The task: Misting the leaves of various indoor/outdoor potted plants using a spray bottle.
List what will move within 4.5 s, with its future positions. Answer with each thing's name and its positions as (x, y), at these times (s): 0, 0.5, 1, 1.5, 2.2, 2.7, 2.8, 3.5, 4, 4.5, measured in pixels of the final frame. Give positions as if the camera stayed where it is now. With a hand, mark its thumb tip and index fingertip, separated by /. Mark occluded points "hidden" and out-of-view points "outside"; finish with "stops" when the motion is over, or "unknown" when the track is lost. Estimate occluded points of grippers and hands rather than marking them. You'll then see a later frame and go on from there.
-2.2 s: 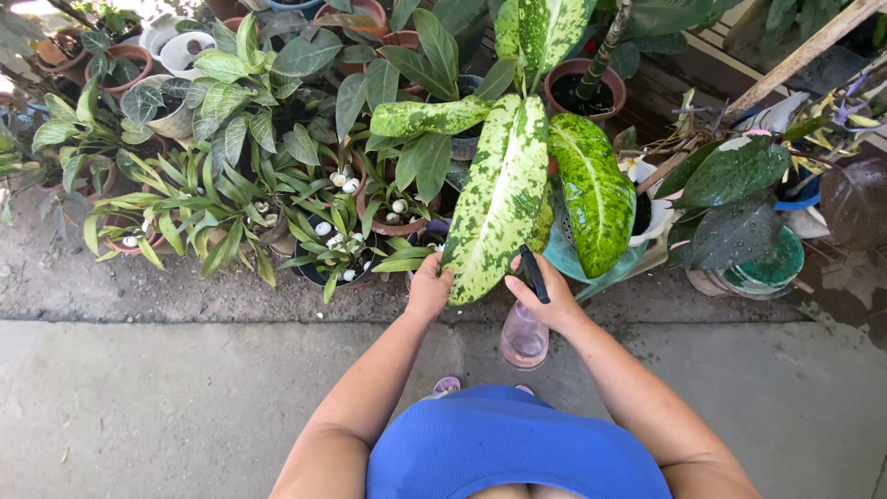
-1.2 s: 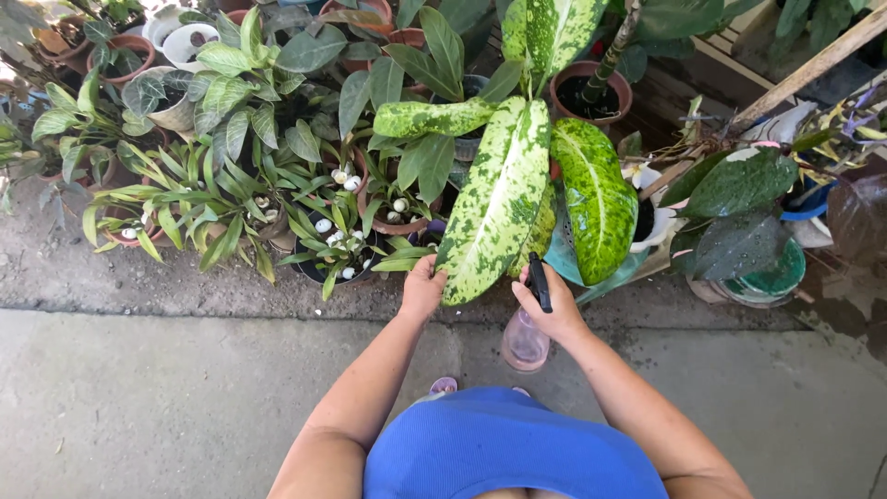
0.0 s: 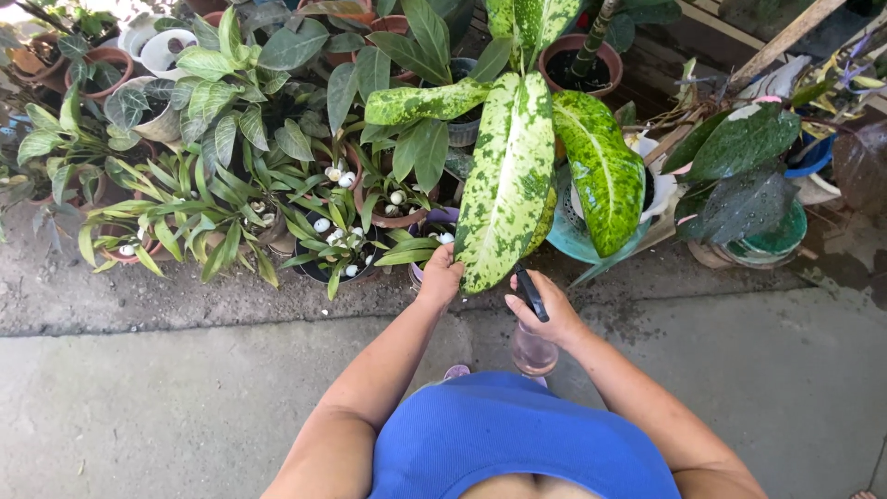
clear pink spray bottle with black trigger: (532, 333) (530, 335) (537, 347) (559, 362) (574, 349) (590, 325) (590, 326) (584, 311) (571, 292) (560, 269)
long cream and green speckled leaf: (504, 183) (505, 181) (509, 182) (514, 182) (528, 181) (535, 161) (536, 159) (492, 90) (476, 55) (447, 41)
left hand: (463, 265)/(467, 243) (463, 261)/(467, 239) (471, 265)/(472, 243) (481, 260)/(471, 232) (482, 251)/(486, 217) (500, 214)/(494, 173) (499, 212)/(503, 191) (449, 106)/(446, 120) (425, 60)/(426, 74) (393, 48)/(395, 61)
right hand: (508, 299)/(514, 279) (505, 298)/(511, 282) (504, 317)/(508, 289) (522, 341)/(523, 312) (551, 318)/(555, 288) (573, 290)/(584, 263) (570, 292)/(581, 264) (563, 268)/(573, 250) (547, 241)/(559, 224) (537, 219)/(548, 202)

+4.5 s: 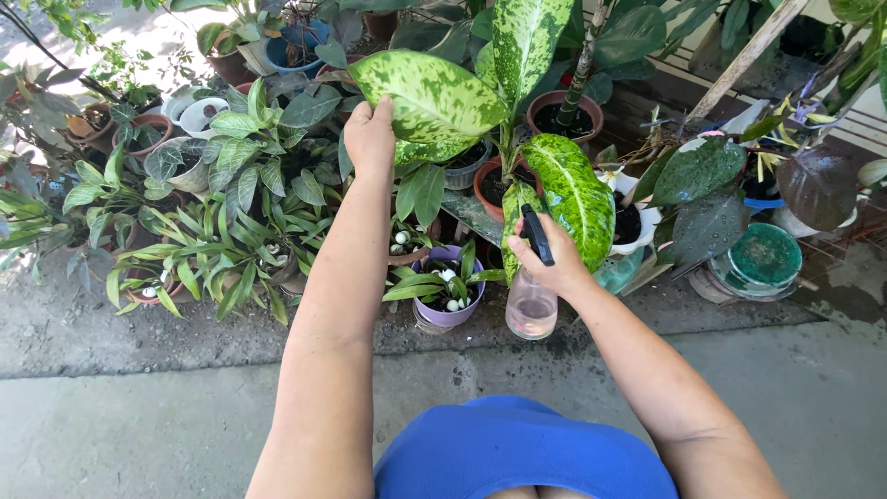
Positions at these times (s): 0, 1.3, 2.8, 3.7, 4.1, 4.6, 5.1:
clear pink spray bottle with black trigger: (532, 286) (483, 252) (456, 242) (475, 246) (484, 268) (517, 314) (522, 324)
long cream and green speckled leaf: (430, 97) (422, 109) (418, 102) (422, 113) (427, 122) (468, 178) (485, 202)
left hand: (384, 104)/(387, 115) (380, 118)/(386, 130) (371, 111)/(380, 119) (377, 125)/(384, 130) (384, 136)/(393, 143) (434, 212)/(438, 207) (477, 304)/(480, 265)
right hand: (509, 241)/(519, 226) (456, 206)/(467, 190) (432, 201)/(446, 180) (462, 195)/(475, 186) (473, 227)/(488, 213) (503, 272)/(517, 269) (510, 281)/(521, 275)

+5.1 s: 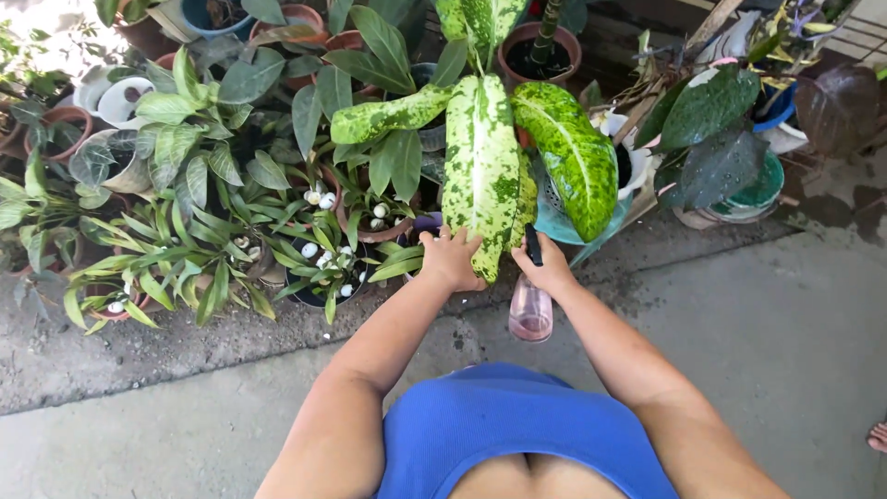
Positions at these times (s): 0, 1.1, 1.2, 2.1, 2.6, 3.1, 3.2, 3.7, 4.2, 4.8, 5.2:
clear pink spray bottle with black trigger: (531, 295) (566, 294) (570, 290) (553, 299) (506, 250) (496, 194) (489, 177) (454, 147) (439, 131) (435, 104) (450, 68)
long cream and green speckled leaf: (481, 173) (437, 171) stops
broad green and yellow speckled leaf: (488, 19) (488, 19) (488, 19) (488, 19) (488, 19) (488, 19) (488, 19) (488, 19) (488, 19) (488, 19) outside
left hand: (484, 285)/(479, 241) (512, 225)/(496, 190) (511, 218)/(498, 186) (510, 229)/(508, 203) (519, 260)/(515, 196) (529, 141)/(519, 126) (521, 110)/(510, 110) (475, 91)/(472, 79) (459, 76)/(461, 53) (463, 41)/(461, 25) outside
right hand: (513, 252)/(523, 243) (543, 253)/(548, 245) (546, 250)/(551, 241) (527, 260)/(537, 247) (491, 211)/(511, 200) (511, 164)/(510, 143) (507, 168)/(511, 149) (509, 174)/(513, 162) (477, 107)/(491, 94) (481, 34)/(494, 8) outside

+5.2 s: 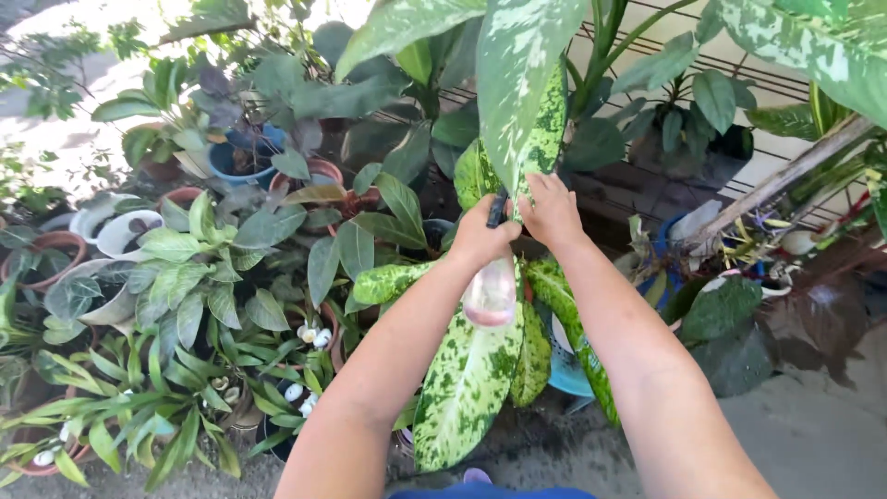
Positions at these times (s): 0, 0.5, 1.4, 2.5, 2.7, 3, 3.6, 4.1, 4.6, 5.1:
clear pink spray bottle with black trigger: (491, 277) (509, 235) (512, 235) (501, 267) (495, 268) (485, 282) (475, 314) (483, 324) (482, 335) (469, 330)
broad green and yellow speckled leaf: (538, 132) (526, 118) (536, 115) (542, 124) (542, 130) (547, 134) (540, 140) (541, 147) (544, 146) (552, 147)
left hand: (522, 227)/(508, 215) (537, 188)/(527, 178) (541, 189)/(535, 173) (535, 228)/(532, 207) (525, 227)/(521, 202) (512, 242)/(507, 223) (504, 274)/(502, 254) (517, 286)/(516, 268) (515, 298)/(515, 282) (496, 291)/(496, 277)
right hand: (521, 196)/(527, 173) (546, 157)/(562, 131) (553, 150)/(561, 141) (559, 163)/(563, 153) (560, 164)/(562, 154) (565, 166)/(565, 157) (567, 168)/(564, 161) (567, 171)/(568, 160) (564, 173)/(567, 159) (568, 179)/(566, 156)

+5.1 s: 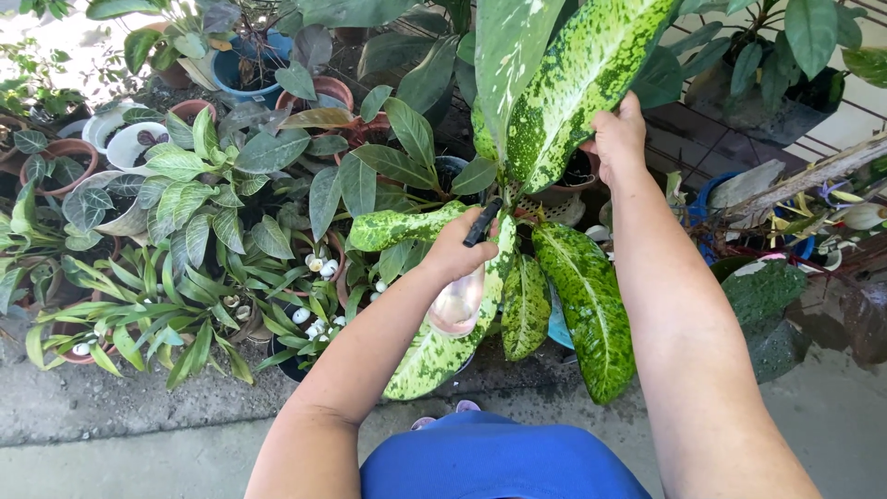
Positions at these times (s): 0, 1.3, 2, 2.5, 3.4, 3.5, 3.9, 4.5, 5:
clear pink spray bottle with black trigger: (459, 287) (482, 268) (575, 224) (609, 244) (595, 245) (582, 247) (541, 253) (529, 256) (538, 284)
broad green and yellow speckled leaf: (585, 80) (573, 75) (578, 59) (577, 54) (519, 71) (502, 94) (444, 46) (452, 75) (441, 78)
left hand: (492, 249)/(495, 232) (516, 230)/(517, 201) (646, 194)/(603, 124) (630, 148)/(635, 100) (510, 130)/(502, 94) (490, 136)/(484, 103) (475, 165)/(475, 135) (473, 173)/(486, 159) (471, 175)/(482, 155)
right hand: (598, 123)/(602, 92) (589, 122)/(598, 101) (560, 195)/(601, 142) (628, 194)/(648, 173) (590, 191)/(598, 166) (580, 188)/(584, 165) (526, 197)/(527, 178) (525, 193)/(524, 177) (531, 225)/(530, 212)

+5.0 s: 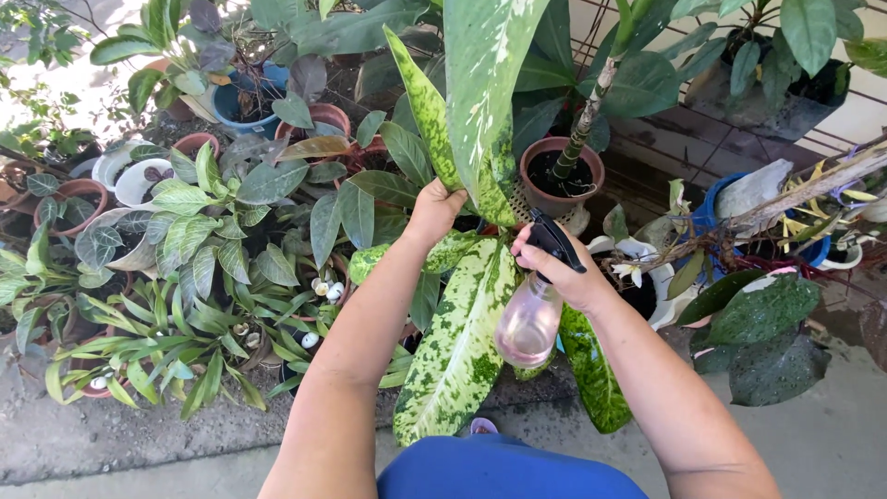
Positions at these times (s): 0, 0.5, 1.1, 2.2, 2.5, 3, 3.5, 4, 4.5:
clear pink spray bottle with black trigger: (532, 306) (539, 321) (545, 331) (544, 342) (534, 343) (528, 357) (511, 384) (483, 399) (483, 401)
broad green and yellow speckled leaf: (424, 108) (424, 101) (423, 98) (438, 107) (453, 105) (513, 149) stops
left hand: (463, 196)/(473, 177) (466, 187)/(473, 171) (464, 186)/(472, 169) (473, 170)/(472, 149) (467, 145)/(475, 137) (476, 165)/(478, 155) (419, 265)/(421, 252) (416, 299)/(416, 283) (436, 314)/(434, 286)
right hand: (522, 248)/(520, 234) (520, 266)/(519, 250) (530, 281)/(534, 262) (524, 292)/(527, 278) (525, 300)/(531, 274) (516, 308)/(522, 293) (504, 330)/(512, 315) (471, 348)/(483, 331) (472, 361)/(484, 338)

